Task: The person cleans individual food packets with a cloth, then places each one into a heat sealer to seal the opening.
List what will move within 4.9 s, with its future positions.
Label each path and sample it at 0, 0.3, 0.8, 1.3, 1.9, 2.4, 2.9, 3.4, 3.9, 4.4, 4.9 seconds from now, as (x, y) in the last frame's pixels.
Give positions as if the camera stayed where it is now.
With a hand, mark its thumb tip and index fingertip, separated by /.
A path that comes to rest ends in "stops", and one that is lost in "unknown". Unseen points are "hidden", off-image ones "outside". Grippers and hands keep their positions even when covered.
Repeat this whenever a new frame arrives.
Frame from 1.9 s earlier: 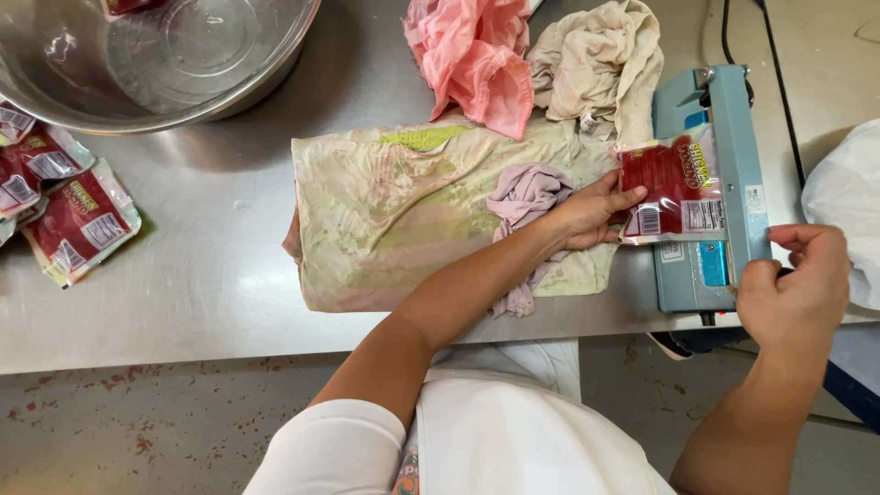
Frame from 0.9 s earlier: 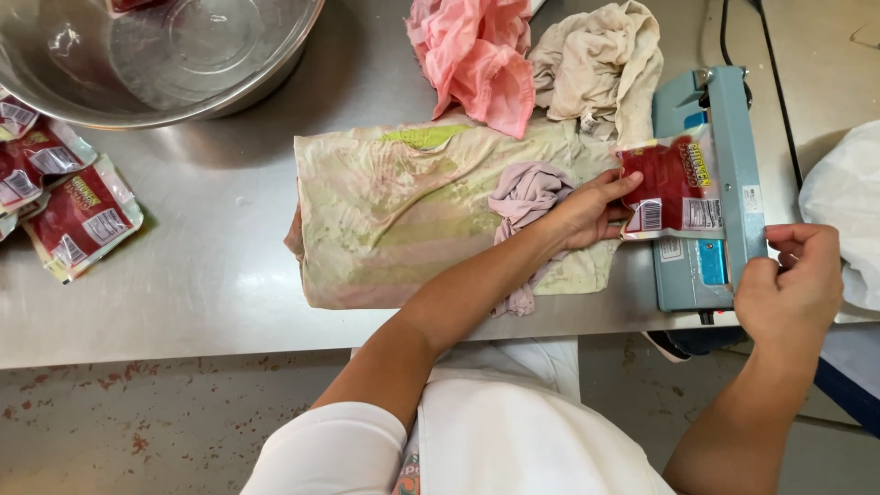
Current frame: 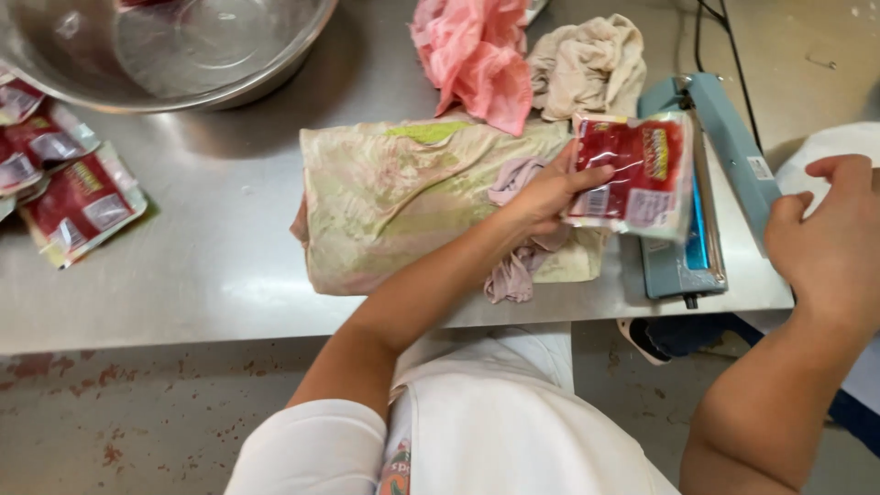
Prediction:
red chicken food packet: (630, 175) (445, 226) (439, 235) (435, 201) (436, 197) (437, 208) (436, 221) (440, 223) (442, 219) (439, 221) (436, 223)
lilac wiping cloth: (520, 227) (520, 227) (481, 205) (466, 236) (479, 228) (471, 236) (545, 226) (555, 235) (554, 242) (537, 248) (537, 250)
left hand: (604, 173)/(601, 148) (435, 211)/(413, 145) (382, 237)/(377, 238) (377, 236)/(377, 238) (374, 239)/(372, 242) (374, 238)/(370, 242) (449, 271)/(443, 249) (455, 276)/(456, 267) (451, 257)/(452, 258) (461, 257)/(456, 263) (460, 275)/(450, 268)
right hand: (796, 199)/(801, 176) (556, 203)/(575, 170) (467, 203)/(483, 169) (396, 251)/(382, 224) (429, 244)/(413, 217) (419, 263)/(404, 235) (518, 263)/(518, 243) (516, 277)/(507, 255) (521, 273)/(523, 243) (487, 284)/(472, 259) (485, 275)/(472, 259)

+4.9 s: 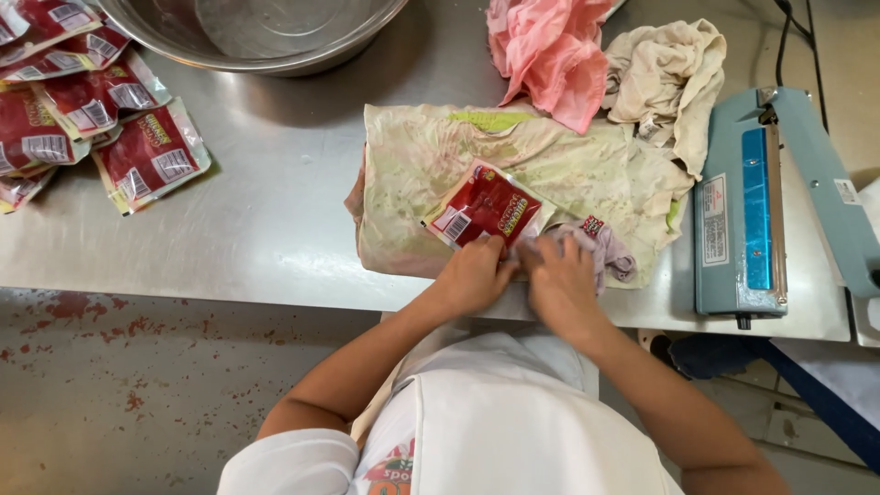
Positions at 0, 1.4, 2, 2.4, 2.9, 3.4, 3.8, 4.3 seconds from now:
red chicken food packet: (488, 210) (517, 205) (492, 215) (296, 135) outside stops
red chicken food packet: hidden hidden hidden hidden outside outside outside (445, 39)
lilac wiping cloth: (588, 249) (670, 215) (561, 216) (565, 233) (559, 231) (555, 234) (555, 236) (601, 192)
left hand: (511, 264)/(500, 255) (470, 177)/(467, 187) (444, 205)/(440, 211) (210, 99)/(213, 97) outside outside outside outside
right hand: (536, 267)/(524, 249) (663, 195)/(675, 162) (528, 220)/(532, 189) (557, 243)/(561, 215) (555, 244)/(560, 217) (554, 242)/(560, 218) (556, 242)/(560, 219) (613, 179)/(621, 158)

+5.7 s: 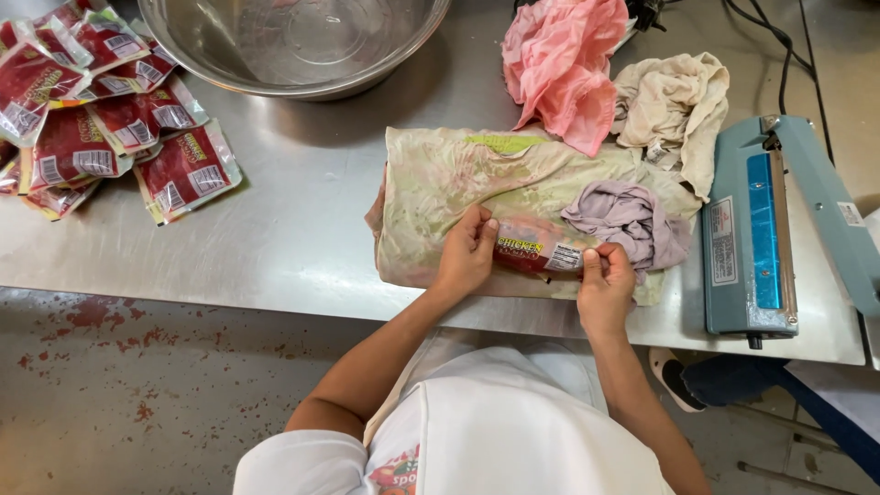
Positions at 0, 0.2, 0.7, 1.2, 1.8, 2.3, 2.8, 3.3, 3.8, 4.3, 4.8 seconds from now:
red chicken food packet: (539, 247) (541, 244) (537, 240) hidden hidden hidden (545, 246) (683, 294) (735, 281) (732, 220) (721, 222)
lilac wiping cloth: (627, 223) (627, 223) (676, 232) (524, 259) (549, 273) (570, 284) (621, 226) stops
blue-gray heat sealer arm: (830, 210) (830, 210) (830, 210) (830, 210) (830, 210) (830, 210) (830, 210) (830, 210) (830, 210) (830, 210) (812, 208)
left hand: (490, 223)/(496, 226) (491, 222)/(495, 218) (497, 210)/(495, 219) (501, 202)/(499, 205) (521, 243)/(509, 232) (526, 234)/(522, 235) (509, 222)/(513, 223) (635, 277)/(645, 275) (713, 272)/(701, 246) (711, 220)/(687, 190) (710, 219)/(687, 192)
right hand: (597, 250)/(594, 254) (616, 228)/(613, 224) (746, 213)/(747, 219) (496, 215)/(521, 158) (543, 240)/(549, 232) (593, 250)/(591, 237) (579, 234)/(584, 211) (725, 291)/(724, 300) (816, 281)/(817, 292) outside/(864, 223) (831, 287)/(844, 261)

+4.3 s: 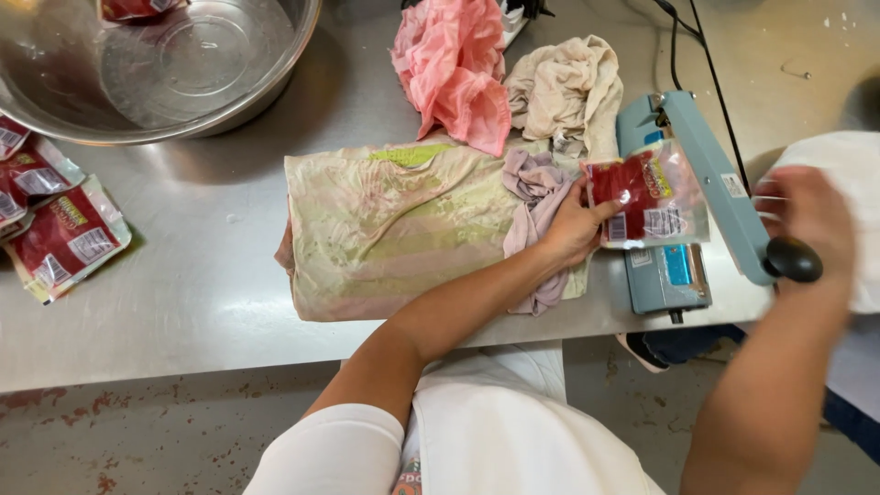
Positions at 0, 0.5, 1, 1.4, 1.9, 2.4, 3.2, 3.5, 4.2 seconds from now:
red chicken food packet: (646, 197) (637, 200) (637, 200) (635, 200) (635, 193) (647, 187) (444, 240) (440, 231) (440, 224)
lilac wiping cloth: (536, 220) (536, 220) (536, 220) (536, 220) (536, 220) (536, 220) (536, 220) (520, 224) (473, 273)
blue-gray heat sealer arm: (718, 186) (697, 186) (699, 185) (700, 186) (696, 183) (696, 188) (720, 179) stops
left hand: (622, 202)/(600, 174) (622, 201)/(601, 175) (627, 203)/(599, 178) (620, 201)/(615, 189) (620, 195)/(615, 185) (638, 181)/(634, 166) (436, 229)/(414, 167) (396, 259)/(379, 253) (383, 258)/(379, 259)
right hand: (778, 180)/(760, 184) (732, 256)/(742, 229) (730, 269)/(731, 245) (736, 268)/(735, 252) (734, 267)/(730, 257) (736, 266)/(730, 259) (577, 208)/(584, 180) (514, 191)/(525, 181) (409, 296)/(399, 271)

